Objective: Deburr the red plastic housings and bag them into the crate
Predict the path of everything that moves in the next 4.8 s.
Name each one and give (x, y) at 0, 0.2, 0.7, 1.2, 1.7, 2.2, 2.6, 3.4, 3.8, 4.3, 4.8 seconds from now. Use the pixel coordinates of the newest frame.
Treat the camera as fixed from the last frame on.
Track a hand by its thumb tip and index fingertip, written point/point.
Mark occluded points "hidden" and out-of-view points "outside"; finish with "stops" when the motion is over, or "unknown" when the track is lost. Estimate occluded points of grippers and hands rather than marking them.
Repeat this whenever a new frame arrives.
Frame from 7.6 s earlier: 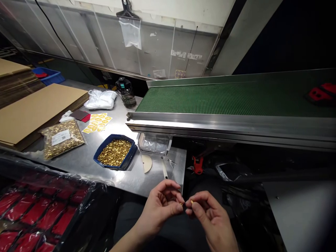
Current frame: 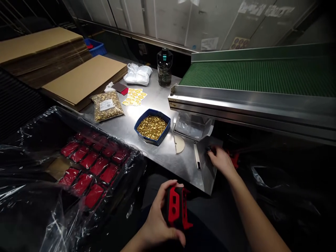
red and black plastic housing: (177, 206) (181, 204) (195, 194) (200, 210) (211, 231) (213, 247) (214, 247) (212, 248) (212, 250) outside outside
metal nail clipper: (210, 149) (227, 167) (250, 226) (269, 222) (265, 225) (249, 222) (246, 216) (244, 214) (244, 216) (254, 222) (255, 222)
left hand: (183, 245)/(175, 183) (174, 228)/(179, 181) (182, 195)/(198, 181) unknown
right hand: (209, 151)/(210, 150) (226, 165)/(223, 163) (219, 216)/(224, 227) (232, 210)/(222, 208) (232, 218)/(227, 217) (223, 220)/(219, 225) (223, 214)/(218, 221) (223, 214)/(219, 222) (225, 215)/(219, 222) (232, 221)/(226, 230) (233, 222)/(227, 227)

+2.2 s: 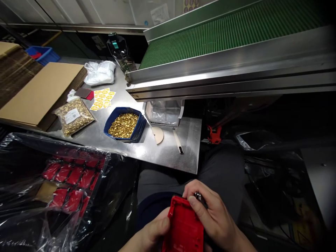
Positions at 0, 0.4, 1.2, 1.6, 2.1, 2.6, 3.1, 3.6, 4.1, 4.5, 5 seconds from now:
red and black plastic housing: (184, 226) (185, 226) (185, 226) (185, 227) (189, 235) (189, 235) (186, 234) (183, 234) (194, 241) (196, 240) outside
metal nail clipper: (200, 197) (198, 192) (198, 190) (199, 191) (206, 195) (206, 195) (208, 197) (212, 196) (233, 218) (233, 205) (227, 210)
left hand: (170, 222)/(196, 212) (173, 226)/(201, 214) (172, 226)/(194, 209) (173, 230)/(194, 210) (176, 247)/(203, 228) (176, 241)/(201, 227) (173, 230)/(199, 215) (171, 222)/(194, 212) outside/(198, 207) outside/(198, 206) outside/(207, 228)
right hand: (191, 198)/(188, 204) (191, 193)/(188, 200) (193, 192)/(191, 200) (195, 192)/(192, 201) (200, 197)/(197, 206) (202, 197)/(197, 203) (201, 198)/(194, 202) (204, 194)/(197, 198) (217, 212)/(220, 220) (218, 202)/(223, 205) (218, 212)/(217, 214)

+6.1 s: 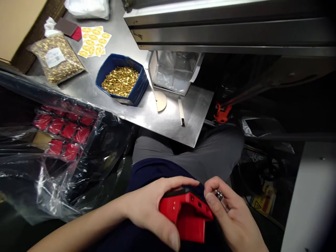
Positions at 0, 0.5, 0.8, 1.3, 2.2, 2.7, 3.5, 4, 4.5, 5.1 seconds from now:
red and black plastic housing: (186, 213) (167, 227) (166, 232) (168, 236) (166, 237) (170, 240) (172, 240) (172, 241) (171, 242) (173, 216)
metal nail clipper: (220, 197) (210, 196) (204, 195) (203, 212) (198, 216) (213, 216) (207, 217) (208, 216) (231, 223) (205, 180)
left hand: outside/(199, 187) (156, 226)/(196, 222) outside/(197, 232) outside/(191, 242) outside outside outside unknown

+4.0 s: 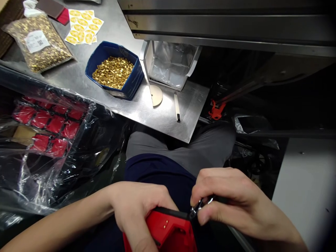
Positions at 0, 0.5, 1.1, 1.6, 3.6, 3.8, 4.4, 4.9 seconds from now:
red and black plastic housing: (165, 231) (165, 232) (166, 207) (162, 208) (170, 198) (169, 198) (168, 200) (169, 202)
metal nail clipper: (201, 206) (222, 211) (199, 173) (175, 183) hidden hidden hidden (169, 200)
right hand: (198, 220)/(196, 214) (233, 228)/(216, 212) (200, 183)/(198, 167) (189, 196)/(175, 187) unknown

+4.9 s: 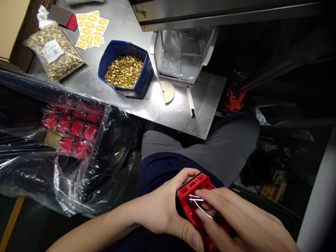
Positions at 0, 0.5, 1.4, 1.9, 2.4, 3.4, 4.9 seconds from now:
red and black plastic housing: (200, 205) (201, 204) (206, 206) (180, 160) (189, 154) (152, 135) (165, 177)
metal nail clipper: (198, 202) (198, 200) (270, 177) (211, 125) (213, 151) (180, 122) (176, 98)
half-round wooden scraper: (168, 92) (168, 92) (168, 92) (168, 92) (168, 92) (168, 92) (174, 180)
left hand: outside/(206, 183) outside/(206, 180) (208, 246)/(206, 175) (189, 178)/(183, 141) (185, 166)/(185, 132) (143, 132)/(158, 125) (162, 150)/(176, 159)
right hand: (207, 212)/(196, 202) (208, 209)/(198, 201) (262, 176)/(249, 166) (206, 130)/(208, 127) (204, 147)/(199, 152) (179, 125)/(179, 124) (183, 189)/(180, 191)

